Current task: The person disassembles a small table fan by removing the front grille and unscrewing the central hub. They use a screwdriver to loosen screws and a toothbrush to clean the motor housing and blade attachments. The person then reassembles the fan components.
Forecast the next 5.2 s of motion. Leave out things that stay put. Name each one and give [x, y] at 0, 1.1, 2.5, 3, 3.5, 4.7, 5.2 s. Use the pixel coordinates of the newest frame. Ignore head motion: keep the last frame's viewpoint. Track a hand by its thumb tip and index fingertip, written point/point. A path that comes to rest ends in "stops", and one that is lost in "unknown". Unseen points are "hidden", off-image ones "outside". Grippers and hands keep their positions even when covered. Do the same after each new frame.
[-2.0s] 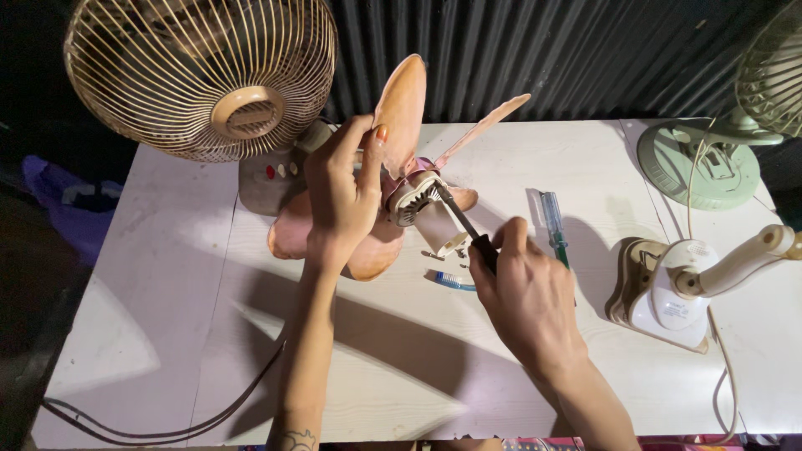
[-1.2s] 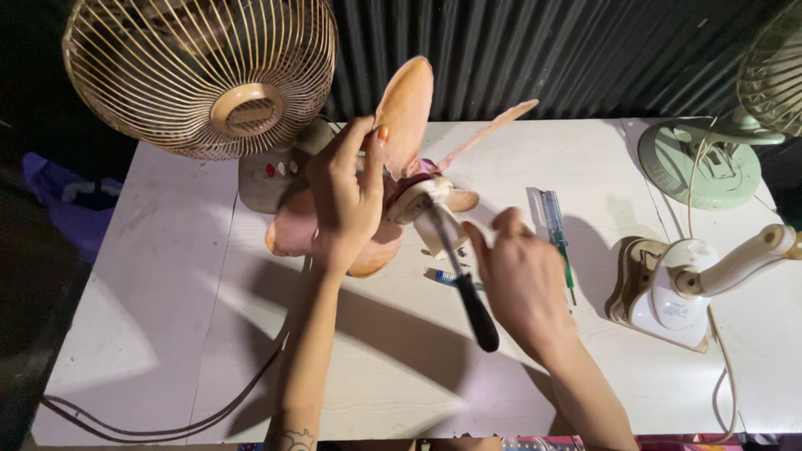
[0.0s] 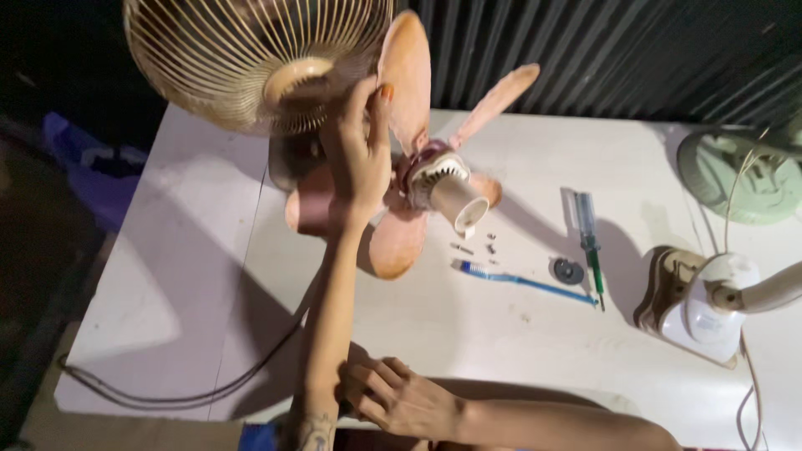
pink-bladed fan with white motor housing: [432, 174] [446, 191] [455, 189] [455, 185] [454, 183] [449, 173] [453, 170]
black-handled screwdriver: [459, 287] [459, 287] [459, 287] [459, 287] [459, 287] [457, 278] [511, 319]
left hand: [382, 96]/[383, 84] [414, 116]/[416, 101] [433, 207]/[437, 173] [431, 208]/[440, 172] [433, 201]/[440, 176] [431, 191]/[430, 174] [434, 197]/[434, 174]
right hand: [368, 412]/[348, 388] [461, 209]/[468, 162] [451, 230]/[450, 167] [441, 227]/[453, 172] [447, 213]/[464, 163] [420, 292]/[421, 276] [553, 344]/[548, 315]

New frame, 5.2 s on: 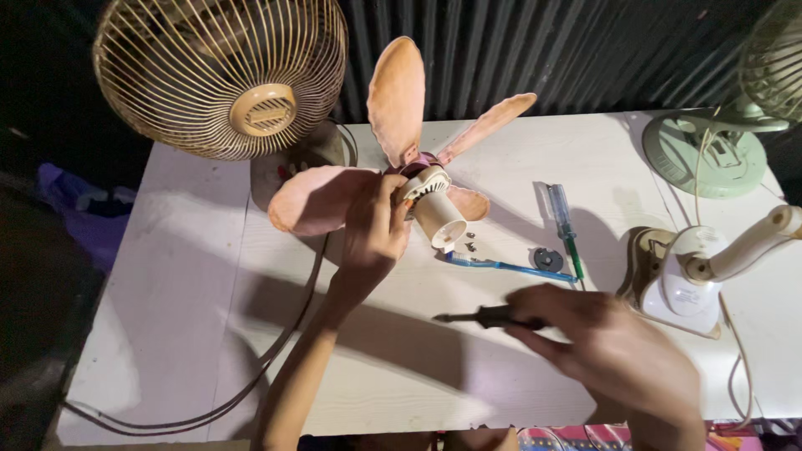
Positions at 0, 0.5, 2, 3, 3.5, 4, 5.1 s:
pink-bladed fan with white motor housing: [422, 182] [421, 179] [424, 182] [427, 188] [430, 191] stops
black-handled screwdriver: [486, 317] [465, 248] [464, 241] [470, 260] [471, 266] [473, 274] [477, 278]
left hand: [407, 208]/[405, 187] [403, 198]/[403, 180] [407, 197]/[406, 178] [406, 208]/[411, 186] [409, 214]/[415, 188] [413, 215]/[421, 191] [411, 221]/[420, 198]
right hand: [526, 338]/[520, 311] [489, 290]/[519, 301] [484, 284]/[514, 295] [470, 284]/[489, 264] [470, 288]/[490, 276] [471, 293]/[492, 281] [471, 293]/[495, 288]

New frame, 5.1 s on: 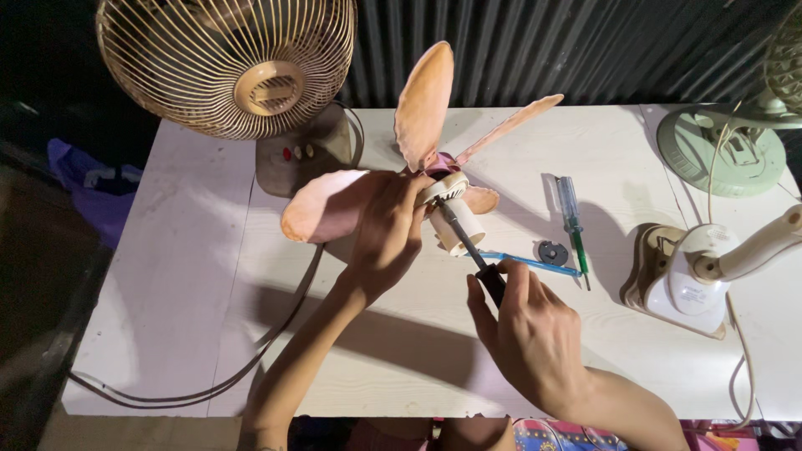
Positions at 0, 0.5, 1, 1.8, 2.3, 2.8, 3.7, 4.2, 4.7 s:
right hand: [478, 284]/[503, 280] [482, 280]/[505, 280] [482, 280]/[505, 262] [481, 275]/[503, 260] [479, 277]/[502, 270] [475, 276]/[504, 260] [477, 279]/[497, 262] stops

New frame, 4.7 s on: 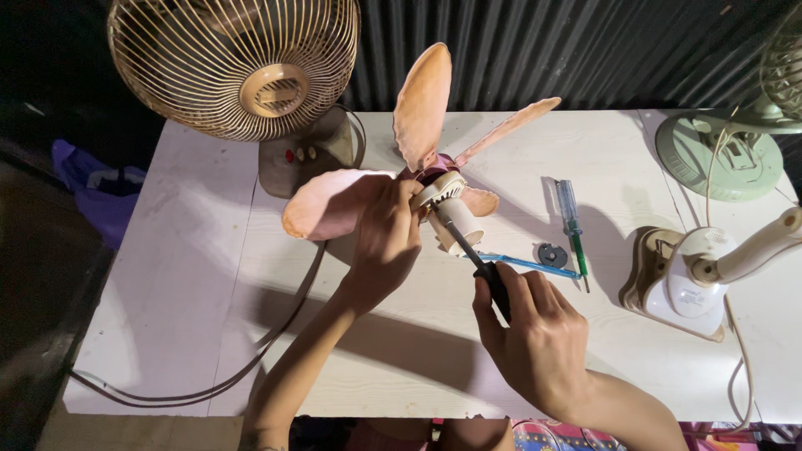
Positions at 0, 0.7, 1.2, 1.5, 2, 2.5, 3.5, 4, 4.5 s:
pink-bladed fan with white motor housing: [439, 184] [437, 183] [437, 184] [438, 183] [437, 186] [461, 224] [459, 207] [451, 196] [452, 185]
black-handled screwdriver: [484, 268] [478, 262] [480, 262] [481, 264] [484, 264] [562, 271] [509, 364] [525, 398] [582, 293]
left hand: [413, 212]/[419, 192] [412, 207]/[418, 193] [412, 208]/[416, 192] [415, 207]/[417, 192] [414, 210]/[418, 192] [443, 252]/[450, 226] [438, 236]/[446, 215] [444, 214]/[452, 181] [441, 201]/[441, 181]
right hand: [482, 282]/[500, 265] [480, 283]/[501, 261] [481, 285]/[503, 261] [482, 285]/[502, 264] [484, 280]/[501, 265] [580, 289]/[596, 278] [515, 373]/[536, 374] [518, 404]/[538, 400] [535, 316]/[539, 315]

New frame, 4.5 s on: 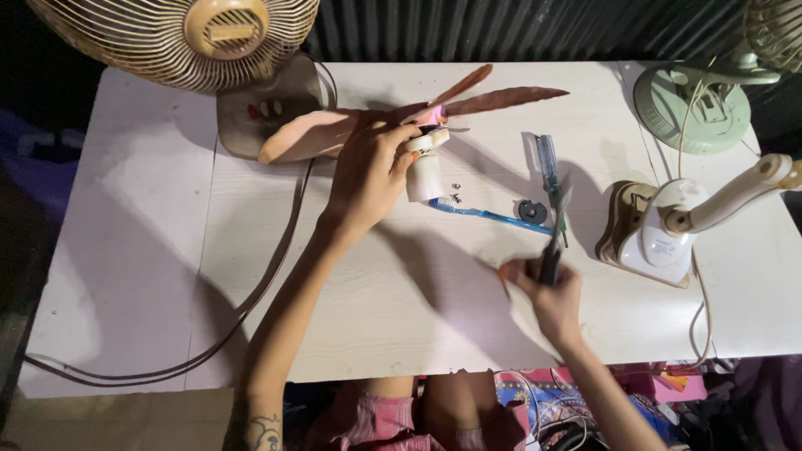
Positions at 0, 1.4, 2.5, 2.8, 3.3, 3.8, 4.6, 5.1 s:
pink-bladed fan with white motor housing: [426, 135] [414, 118] [408, 120] stops
black-handled screwdriver: [554, 247] [503, 165] [484, 167] stops
blue toothbrush: [491, 215] [491, 215] [464, 149] [457, 146] [457, 142] [457, 144] [460, 148] [453, 149]
left hand: [415, 153]/[414, 132] [399, 126]/[398, 108] [391, 120]/[395, 107] [388, 121]/[393, 101] stops
right hand: [509, 271]/[513, 270] [495, 174]/[520, 188] [503, 162]/[500, 147] [505, 150]/[500, 145] [504, 153]/[497, 138] [500, 146]/[495, 135] [502, 149]/[500, 138] [492, 161]/[494, 149]

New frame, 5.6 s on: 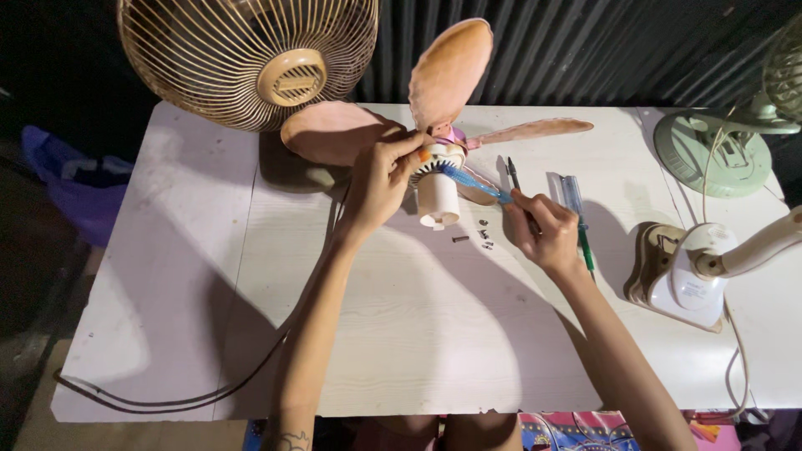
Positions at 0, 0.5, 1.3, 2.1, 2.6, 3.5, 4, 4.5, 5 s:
blue toothbrush: [491, 192] [489, 199] [497, 180] [492, 185] [507, 187] [513, 195] [522, 178] [498, 229] [440, 234]
right hand: [513, 206]/[516, 194] [505, 211]/[506, 202] [516, 189]/[514, 177] [513, 190]/[512, 179] [525, 191]/[526, 182] [538, 194]/[542, 183] [552, 176]/[558, 169] [513, 246]/[521, 242] [453, 262]/[462, 249]

